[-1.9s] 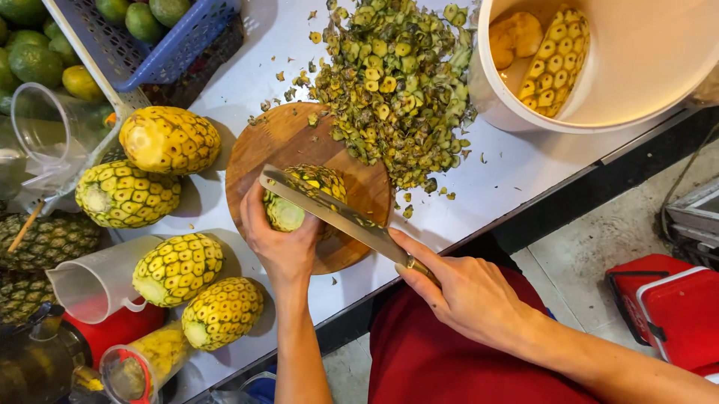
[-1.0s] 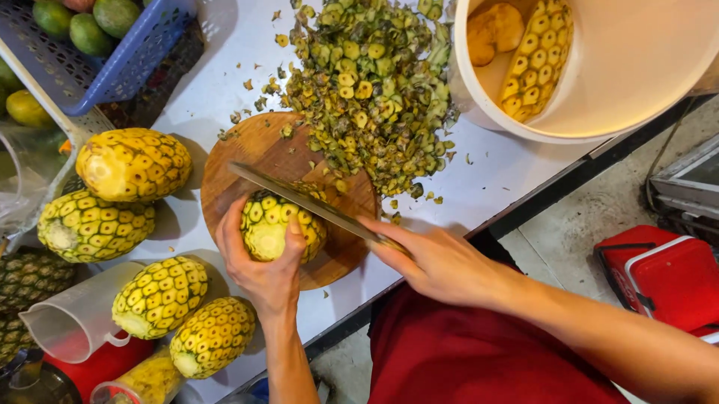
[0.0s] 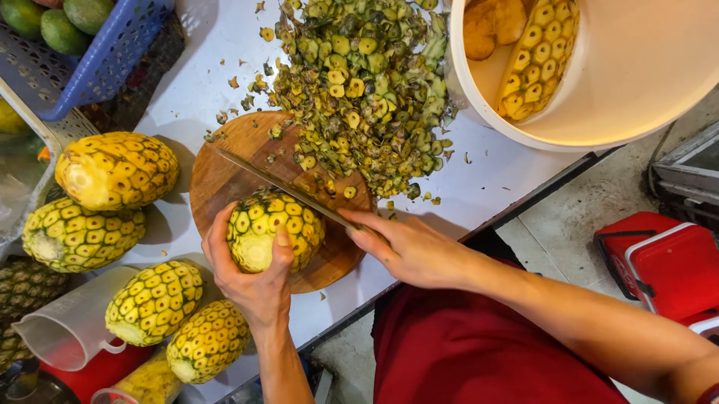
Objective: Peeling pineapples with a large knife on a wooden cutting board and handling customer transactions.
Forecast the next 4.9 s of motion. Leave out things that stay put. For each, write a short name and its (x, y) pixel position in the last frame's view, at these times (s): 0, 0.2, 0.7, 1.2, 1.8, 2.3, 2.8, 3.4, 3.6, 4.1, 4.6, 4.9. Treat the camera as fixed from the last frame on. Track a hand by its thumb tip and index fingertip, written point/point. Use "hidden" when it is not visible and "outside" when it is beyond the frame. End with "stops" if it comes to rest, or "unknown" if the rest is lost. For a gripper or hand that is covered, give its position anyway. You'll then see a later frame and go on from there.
large knife with wooden handle: (298, 195) (330, 218) (350, 195) (320, 256) (289, 218) (333, 222) (344, 206) (324, 254) (289, 237) (271, 212) (331, 225) (315, 206)
left hand: (282, 230)/(233, 209) (282, 233)/(233, 212) (294, 244)/(244, 201) (298, 241)/(233, 210) (284, 233)/(233, 206) (282, 229)/(233, 202) (280, 246)/(243, 200) (289, 232)/(231, 208) (296, 234)/(229, 211) (285, 237)/(234, 209) stops
right hand: (361, 240)/(350, 214) (380, 256)/(366, 228) (397, 246)/(384, 213) (390, 308)/(374, 255) (364, 270)/(348, 228) (382, 259)/(367, 228) (387, 229)/(381, 212) (392, 309)/(376, 255) (364, 289)/(348, 238) (352, 267)/(338, 226) (382, 264)/(367, 233) (370, 250)/(361, 229)

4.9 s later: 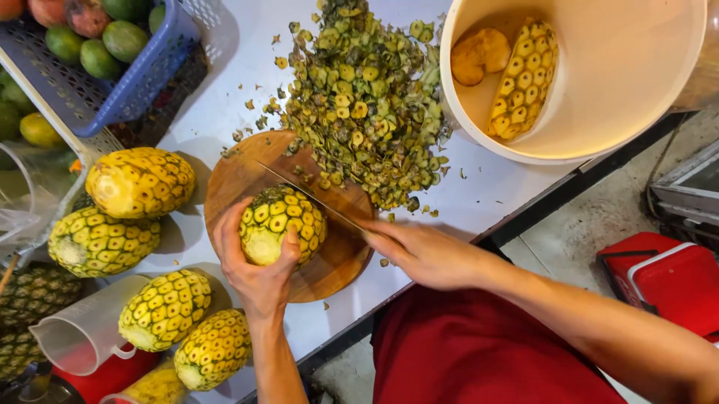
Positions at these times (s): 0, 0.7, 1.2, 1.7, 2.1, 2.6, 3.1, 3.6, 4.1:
peeled yellow pineapple: (282, 226) (291, 243) (292, 232) (290, 233) (284, 225) (288, 228) (301, 243) (296, 235) (295, 232)
large knife with wooden handle: (324, 204) (345, 229) (326, 253) (328, 243) (319, 215) (297, 193) (339, 199) (322, 260) (333, 250)
left hand: (293, 232)/(249, 205) (312, 255)/(252, 215) (320, 254)/(258, 218) (320, 256)/(249, 210) (316, 246)/(252, 204) (313, 251)/(253, 206) (316, 272)/(269, 206) (327, 257)/(262, 215) (322, 259)/(258, 217)
right hand: (375, 245)/(367, 227) (396, 276)/(385, 242) (394, 309)/(377, 260) (387, 291)/(371, 245) (377, 263)/(363, 227) (363, 243)/(355, 219) (387, 241)/(380, 222) (393, 308)/(376, 257) (395, 293)/(376, 248)

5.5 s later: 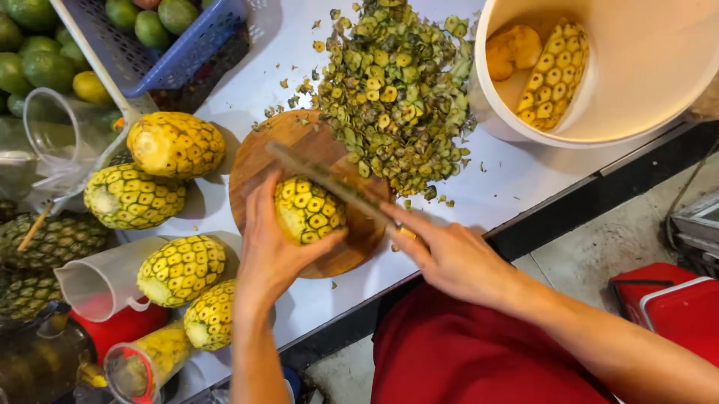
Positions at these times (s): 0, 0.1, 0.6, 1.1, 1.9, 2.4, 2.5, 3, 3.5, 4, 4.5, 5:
peeled yellow pineapple: (309, 209) (309, 202) (306, 202) (301, 208) (311, 214) (309, 209) (308, 211) (304, 214) (304, 213) (272, 236) (265, 227) (268, 223)
large knife with wooden handle: (340, 189) (327, 206) (296, 196) (348, 209) (351, 181) (340, 224) (307, 197) (311, 191) (349, 207) (347, 187) (323, 234) (321, 186)
left hand: (336, 239)/(280, 170) (332, 231)/(274, 174) (329, 228)/(274, 183) (326, 227)/(272, 181) (326, 254)/(287, 178) (329, 240)/(273, 186) (327, 237)/(273, 188) (325, 240)/(274, 186) (321, 241)/(276, 186) (272, 260)/(235, 221) (274, 223)/(231, 209) (283, 229)/(237, 207)
right hand: (394, 237)/(385, 203) (389, 257)/(378, 217) (370, 250)/(358, 208) (395, 250)/(383, 217) (400, 227)/(392, 207) (396, 275)/(383, 230) (371, 251)/(361, 213) (374, 244)/(365, 213) (394, 247)/(383, 227) (403, 235)/(397, 211) (374, 281)/(367, 238) (363, 242)/(360, 217)

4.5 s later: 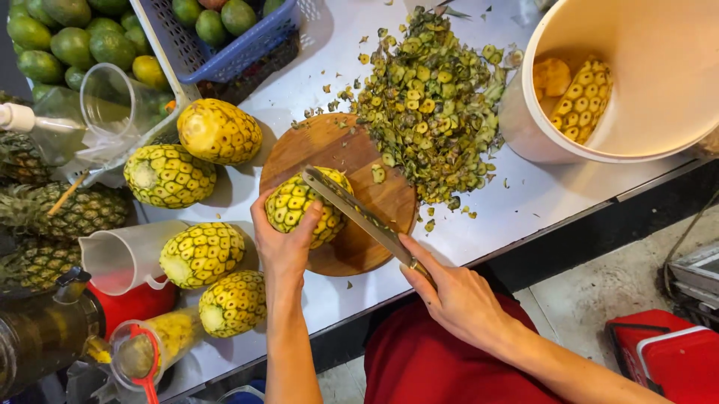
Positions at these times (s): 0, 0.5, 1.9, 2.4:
peeled yellow pineapple: (309, 206) (315, 202) (361, 185) (361, 185)
large knife with wooden handle: (363, 220) (366, 177) (544, 177) (550, 125)
left hand: (317, 204)/(276, 187) (326, 210)/(284, 185) (452, 118)/(483, 74) (486, 86)/(477, 29)
right hand: (407, 270)/(402, 230) (399, 232)/(396, 212) (567, 240)/(627, 166) (584, 177)/(554, 179)

